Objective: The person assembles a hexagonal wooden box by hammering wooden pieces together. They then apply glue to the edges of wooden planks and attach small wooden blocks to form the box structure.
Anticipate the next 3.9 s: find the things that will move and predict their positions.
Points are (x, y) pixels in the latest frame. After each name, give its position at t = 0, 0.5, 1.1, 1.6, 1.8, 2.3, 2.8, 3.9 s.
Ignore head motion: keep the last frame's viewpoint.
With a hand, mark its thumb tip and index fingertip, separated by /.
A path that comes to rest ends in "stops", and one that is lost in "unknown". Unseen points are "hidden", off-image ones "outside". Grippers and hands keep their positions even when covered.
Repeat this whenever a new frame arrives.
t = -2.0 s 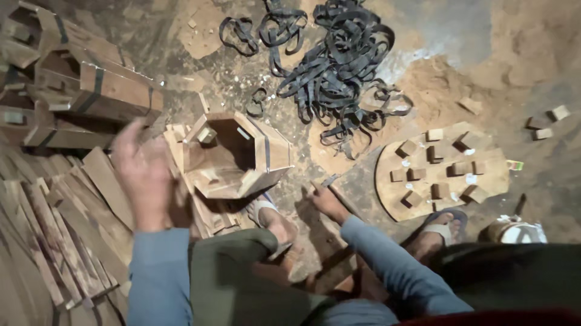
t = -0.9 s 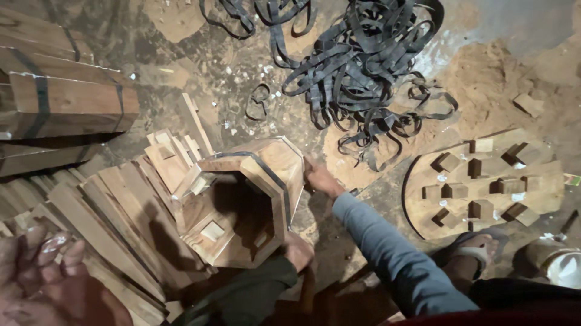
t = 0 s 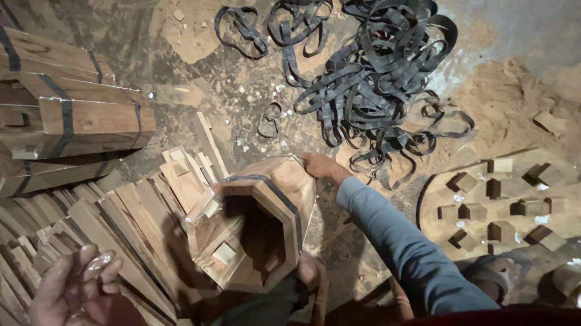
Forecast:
octagonal wooden box with black bands: (254, 220) (256, 228) (251, 229) (288, 199) (295, 196) (285, 195) (296, 186) (295, 175)
left hand: (62, 265)/(91, 261) (96, 320)/(87, 269) (188, 217)/(210, 200) (208, 165)/(239, 157) (219, 170)/(250, 164) (229, 200)/(242, 188) (246, 196)/(256, 190) (281, 227)/(284, 222)
right hand: (301, 165)/(293, 158) (304, 164)/(300, 164) (320, 164)/(314, 156) (349, 171)/(343, 146) (355, 172)/(346, 147) (343, 178)/(338, 170) (332, 186)/(323, 168) (379, 218)/(378, 199)

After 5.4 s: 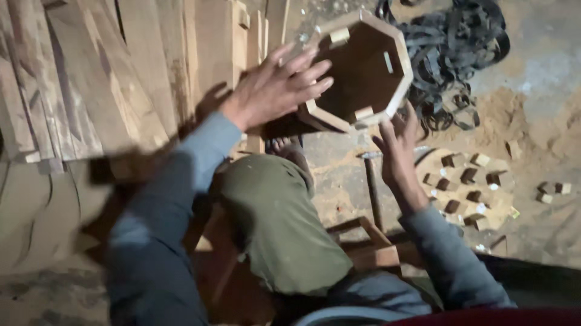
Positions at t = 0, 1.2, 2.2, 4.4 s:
octagonal wooden box with black bands: (352, 72) (317, 88) (335, 98) outside
left hand: (296, 96)/(320, 81) (336, 134)/(331, 122) (368, 142)/(360, 119) outside
right hand: (384, 123)/(404, 105) (330, 155)/(340, 128) (321, 156)/(333, 137) outside

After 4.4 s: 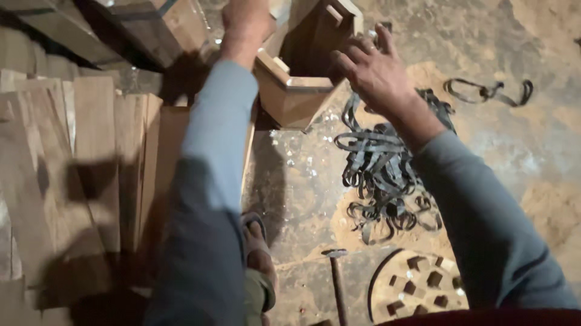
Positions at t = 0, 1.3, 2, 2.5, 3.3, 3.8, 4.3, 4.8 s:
hammer with wooden handle: (338, 283) (338, 283) (335, 269) (360, 227) (360, 82) (293, 32) outside (300, 30)
left hand: (274, 6)/outside (328, 69)/(305, 52) (284, 103)/(279, 61) (278, 90)/(263, 46) (274, 80)/(273, 58) (325, 135)/(326, 95) stops
right hand: (349, 65)/(334, 51) (341, 127)/(342, 126) (319, 282)/(338, 266) (356, 242)/(361, 230) (376, 130)/(386, 99) (348, 113)/(340, 83) (411, 59)/(374, 79) (347, 93)/(343, 87)

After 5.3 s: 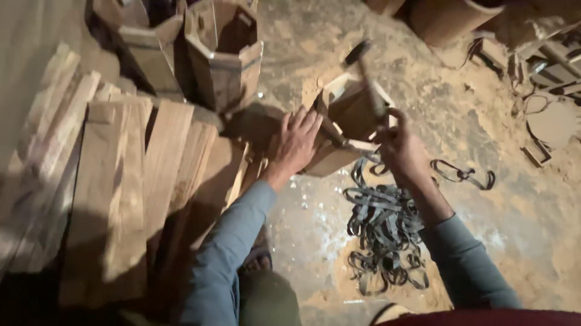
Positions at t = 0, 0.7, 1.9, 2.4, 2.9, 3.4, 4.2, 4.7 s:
octagonal wooden box with black bands: (345, 122) (345, 125) (343, 134) stops
hammer with wooden handle: (370, 89) (383, 93) (329, 271) (329, 237) stops
left hand: (315, 136)/(318, 113) (320, 130)/(316, 130) (311, 138)/(305, 125) outside outside outside (443, 288)/(454, 287) outside
right hand: (383, 131)/(390, 114) (392, 126)/(400, 118) (332, 301)/(338, 285) outside outside outside outside outside

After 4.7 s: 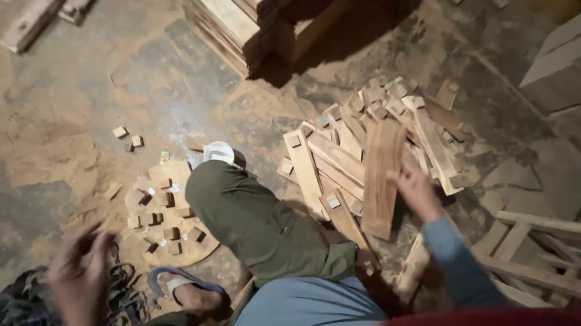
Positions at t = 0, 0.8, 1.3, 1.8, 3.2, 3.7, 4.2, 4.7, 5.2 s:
wooden plank with two small blocks: (382, 179) (67, 279) (75, 276) (52, 253) (51, 240) (62, 234) (73, 238) (52, 261) (21, 273)
flat glue spreader: (227, 159) (227, 159) (227, 159) (227, 159) (217, 165) (210, 157) (193, 146) (78, 216) (148, 287)
left hand: (103, 239)/(97, 230) (83, 259)/(62, 234) (73, 267)/(99, 218) (10, 270)/(62, 213) (25, 245)/(48, 223) (36, 233)/(50, 216) (47, 222)/(69, 200) (27, 239)/(43, 215) (1, 257)/(20, 227)
right hand: (388, 176)/(397, 168) (107, 267)/(66, 216) (179, 198)/(180, 195) (225, 147)/(227, 142) (226, 168)/(226, 164) (226, 165)/(218, 160) (216, 154)/(210, 144) (139, 215)/(124, 206) (204, 263)/(174, 271)

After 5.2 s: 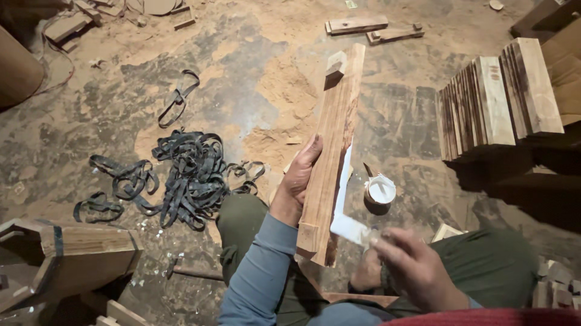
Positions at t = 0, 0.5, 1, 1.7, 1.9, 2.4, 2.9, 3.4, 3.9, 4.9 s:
wooden plank with two small blocks: (330, 156) (329, 156) (334, 168) (334, 173) (340, 175) (340, 176) (342, 173) stops
flat glue spreader: (356, 233) (361, 260) (383, 130) (386, 188) (400, 130) (394, 108) (424, 63) (448, 64) (452, 56) (392, 135)
left hand: (318, 137)/(336, 131) (317, 136)/(335, 133) (324, 144)/(346, 145) (326, 146)/(346, 142) (331, 149)/(351, 141) (331, 152)/(354, 139) (333, 154)/(353, 137) (337, 158)/(356, 136) (338, 164)/(358, 141) (332, 159)/(353, 138)
right hand: (388, 258)/(376, 241) (395, 279)/(391, 267) (413, 158)/(411, 148) (409, 221)/(418, 203) (420, 163)/(434, 138) (416, 129)/(407, 120) (462, 86)/(446, 76) (472, 101)/(471, 86) (474, 89)/(471, 77) (420, 162)/(412, 152)

